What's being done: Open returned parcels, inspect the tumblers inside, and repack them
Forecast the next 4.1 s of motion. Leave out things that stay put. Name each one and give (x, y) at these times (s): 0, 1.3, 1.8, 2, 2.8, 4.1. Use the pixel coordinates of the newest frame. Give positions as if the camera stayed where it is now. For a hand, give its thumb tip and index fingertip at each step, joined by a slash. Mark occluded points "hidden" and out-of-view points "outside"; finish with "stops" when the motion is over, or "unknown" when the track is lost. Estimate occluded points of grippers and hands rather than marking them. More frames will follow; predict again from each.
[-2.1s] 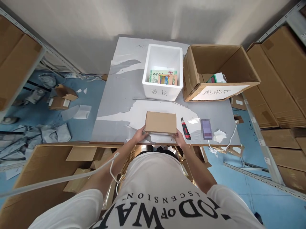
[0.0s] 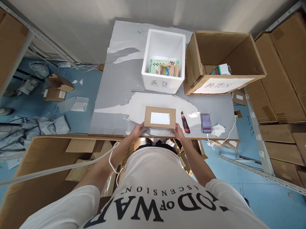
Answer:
red and black utility knife: (185, 123) (185, 123) (185, 123) (185, 123) (185, 123) (155, 111)
left hand: (147, 130)/(147, 124) (147, 124)/(147, 122) (145, 117)/(145, 124) (143, 124)/(146, 121) (145, 115)/(145, 119) (155, 125)/(158, 121)
right hand: (171, 131)/(172, 123) (173, 126)/(173, 123) (175, 120)/(175, 124) (177, 125)/(173, 123) (175, 118)/(175, 121) (160, 114)/(152, 112)

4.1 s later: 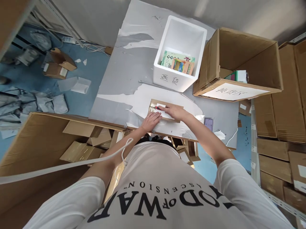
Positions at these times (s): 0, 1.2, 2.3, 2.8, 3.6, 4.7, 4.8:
red and black utility knife: (162, 108) (189, 118) (189, 125) (190, 125) (196, 140) (182, 99) (181, 98)
left hand: (159, 122)/(162, 118) (158, 119)/(163, 118) (164, 122)/(167, 103) (164, 122)/(168, 103) (165, 122)/(168, 103) (157, 124)/(155, 121) (158, 125)/(156, 123)
right hand: (166, 112)/(158, 108) (198, 123)/(187, 118) (188, 127)/(190, 121) (189, 129)/(189, 121) (196, 140)/(195, 132) (181, 98)/(181, 98) (180, 97)/(179, 96)

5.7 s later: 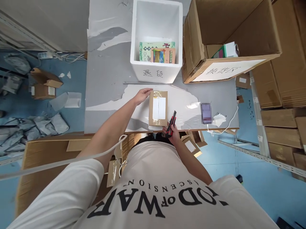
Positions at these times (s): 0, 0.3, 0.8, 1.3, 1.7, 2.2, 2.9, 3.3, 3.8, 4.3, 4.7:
small brown cardboard parcel: (158, 108) (158, 108) (154, 105) (154, 105) (155, 105) (155, 106) (156, 103) (154, 104) stops
red and black utility knife: (171, 124) (173, 123) (175, 99) (179, 111) (178, 113) (179, 111) (187, 122) (180, 117) (178, 122) stops
left hand: (152, 91)/(152, 90) (150, 92)/(150, 92) (139, 112)/(138, 111) (149, 113)/(151, 101) (156, 115)/(151, 99) (158, 115)/(152, 99) (158, 113)/(151, 96) (151, 114)/(156, 109) (153, 117)/(156, 111) (153, 119)/(156, 112) (147, 117)/(145, 101)
right hand: (171, 124)/(171, 120) (173, 123)/(172, 119) (176, 98)/(176, 99) (179, 113)/(180, 105) (178, 116)/(180, 106) (180, 118)/(179, 107) (186, 128)/(186, 118) (180, 124)/(179, 114) (157, 105)/(153, 97) (157, 89)/(159, 89) (157, 105)/(154, 101)

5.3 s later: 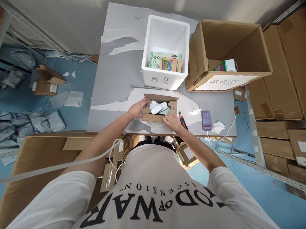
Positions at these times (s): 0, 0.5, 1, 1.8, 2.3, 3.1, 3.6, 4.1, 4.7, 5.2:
small brown cardboard parcel: (160, 109) (160, 109) (159, 111) (160, 109) (160, 109) (160, 109) (160, 108) (160, 107) (160, 108) (159, 95)
crumpled white packing paper: (158, 107) (158, 107) (158, 107) (158, 109) (159, 101) (119, 113) stops
green and white product box: (165, 111) (165, 111) (165, 111) (165, 111) (165, 111) (157, 109) (154, 108) (158, 107) (151, 94) (173, 121)
left hand: (145, 115)/(149, 102) (153, 115)/(150, 115) (153, 120)/(146, 100) (156, 112)/(155, 105) (156, 103)/(156, 101) (118, 119)/(114, 117) (153, 121)/(152, 115) (155, 124)/(153, 117) (149, 112)/(152, 111) (155, 110)/(153, 101)
right hand: (165, 121)/(163, 122) (170, 115)/(170, 117) (169, 119)/(175, 105) (163, 111)/(160, 107) (162, 105)/(161, 102) (167, 110)/(164, 108) (158, 115)/(157, 105) (148, 108)/(146, 108) (154, 101)/(152, 92) (172, 127)/(174, 119)

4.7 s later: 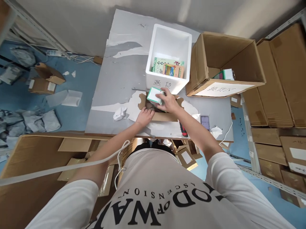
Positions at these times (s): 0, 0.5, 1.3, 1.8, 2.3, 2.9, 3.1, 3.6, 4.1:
small brown cardboard parcel: (161, 111) (162, 98) (164, 100) stops
green and white product box: (155, 97) (175, 123) (169, 128) (168, 126) (169, 125) (171, 128) (170, 129) (167, 128) (166, 126)
left hand: (151, 114)/(154, 113) (157, 112)/(155, 103) (171, 132)/(167, 113) (168, 135)/(165, 113) unknown
right hand: (157, 104)/(156, 95) (173, 130)/(175, 122) (169, 128)/(169, 120) (173, 118)/(171, 113) (167, 137)/(164, 134) (174, 131)/(171, 132) (174, 131)/(173, 132) (171, 129)/(173, 125) (167, 126)/(166, 125)

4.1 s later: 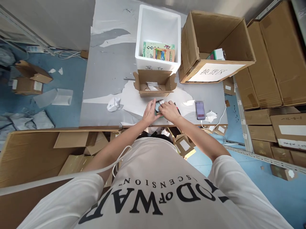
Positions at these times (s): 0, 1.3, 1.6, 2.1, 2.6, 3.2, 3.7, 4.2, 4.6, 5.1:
green and white product box: (159, 109) (162, 107) (160, 106) (165, 101) (165, 101) (165, 101) (165, 101) (165, 101) (165, 101) hidden
light blue tumbler: (159, 107) (168, 102) (179, 97) (174, 79) (167, 90) (173, 97) (176, 86) (177, 88) (178, 85) (173, 87)
left hand: (162, 114)/(155, 98) (163, 114)/(157, 99) (163, 117)/(155, 99) (172, 111)/(166, 91) (165, 106)/(163, 97) (161, 105)/(174, 108) (173, 111)/(161, 100) (163, 103)/(169, 102) (177, 113)/(162, 100) (159, 103)/(163, 102)
right hand: (161, 111)/(161, 111) (171, 107)/(170, 92) (187, 98)/(186, 83) (186, 102)/(188, 94) (181, 101)/(184, 91) (194, 82)/(187, 71) (190, 66)/(189, 60) (197, 71)/(188, 63) (192, 64)/(188, 59) unknown

